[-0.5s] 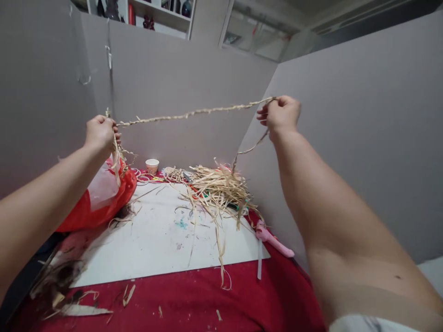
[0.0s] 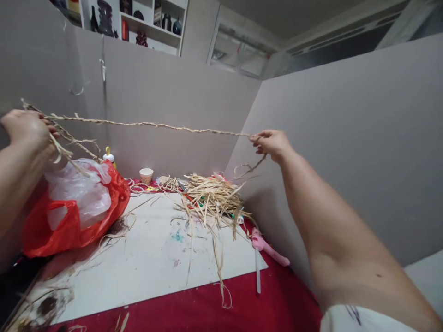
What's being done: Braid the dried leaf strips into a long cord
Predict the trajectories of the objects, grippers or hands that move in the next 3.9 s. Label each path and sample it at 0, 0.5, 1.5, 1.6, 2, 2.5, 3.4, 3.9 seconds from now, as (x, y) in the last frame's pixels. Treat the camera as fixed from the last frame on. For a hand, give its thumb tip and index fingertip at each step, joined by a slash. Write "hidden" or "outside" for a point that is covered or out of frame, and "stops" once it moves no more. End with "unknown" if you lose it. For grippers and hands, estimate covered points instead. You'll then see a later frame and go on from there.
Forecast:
braided leaf cord with loose strip ends: (145, 124) (160, 147) (162, 229) (166, 236) (171, 168) (176, 179) (168, 224) (168, 218)
right hand: (249, 138)/(253, 139) (249, 158)/(245, 168) (161, 192)/(157, 197) (167, 197)/(172, 202) (191, 183)/(190, 185) (197, 186)/(184, 175) (166, 196)/(170, 194) (164, 199)/(169, 198)

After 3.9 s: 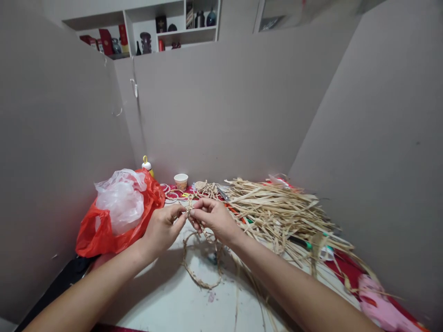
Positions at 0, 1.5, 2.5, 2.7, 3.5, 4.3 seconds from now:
braided leaf cord with loose strip ends: (194, 238) (205, 241) (195, 244) (196, 246) (195, 246) (195, 239)
left hand: (186, 215)/(188, 218) (193, 218)/(196, 216) (190, 216)/(190, 216) (190, 220)/(190, 220) (192, 217)/(189, 218) (185, 202)/(183, 203)
right hand: (189, 213)/(195, 212) (200, 217)/(198, 215) (200, 217)/(200, 215) (198, 219)/(198, 218) (198, 213)/(198, 214) (201, 203)/(204, 201)

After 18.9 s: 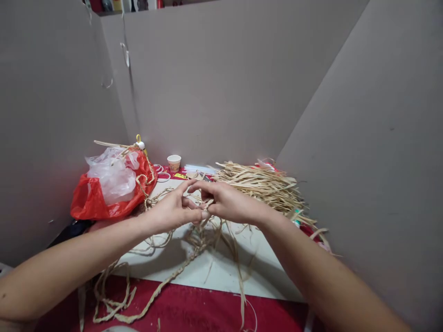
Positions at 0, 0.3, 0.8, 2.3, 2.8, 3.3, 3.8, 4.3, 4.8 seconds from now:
long braided leaf cord: (183, 263) (193, 260) (193, 261) (205, 253) (207, 250) (208, 255) (209, 256) (206, 255) (204, 255)
left hand: (208, 214)/(205, 186) (191, 197)/(196, 187) (185, 229)/(189, 231) (187, 182)/(183, 177) (196, 182)/(191, 179) (201, 185)/(193, 181) (199, 187)/(195, 180) (195, 185)/(193, 182) (198, 189)/(193, 186)
right hand: (204, 208)/(186, 195) (207, 200)/(192, 189) (219, 192)/(215, 196) (218, 182)/(215, 183) (199, 192)/(201, 193) (198, 199)/(195, 199) (202, 189)/(204, 185) (205, 184)/(203, 189) (208, 183)/(203, 186)

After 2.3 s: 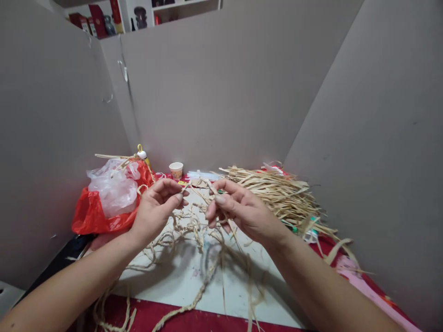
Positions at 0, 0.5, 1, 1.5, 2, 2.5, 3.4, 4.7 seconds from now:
long braided leaf cord: (204, 277) (207, 273) (208, 279) (210, 280) (206, 279) (204, 279) (204, 276) (212, 271)
left hand: (184, 195)/(181, 190) (193, 196)/(188, 192) (199, 198)/(191, 194) (197, 200)/(193, 193) (193, 198)/(191, 195) (196, 203)/(192, 199) (193, 202)/(189, 199) (228, 184)/(228, 194)
right hand: (216, 196)/(213, 195) (197, 206)/(200, 206) (197, 213)/(194, 213) (200, 202)/(202, 197) (203, 198)/(202, 202) (206, 195)/(202, 199) (201, 201)/(200, 202) (241, 140)/(247, 149)

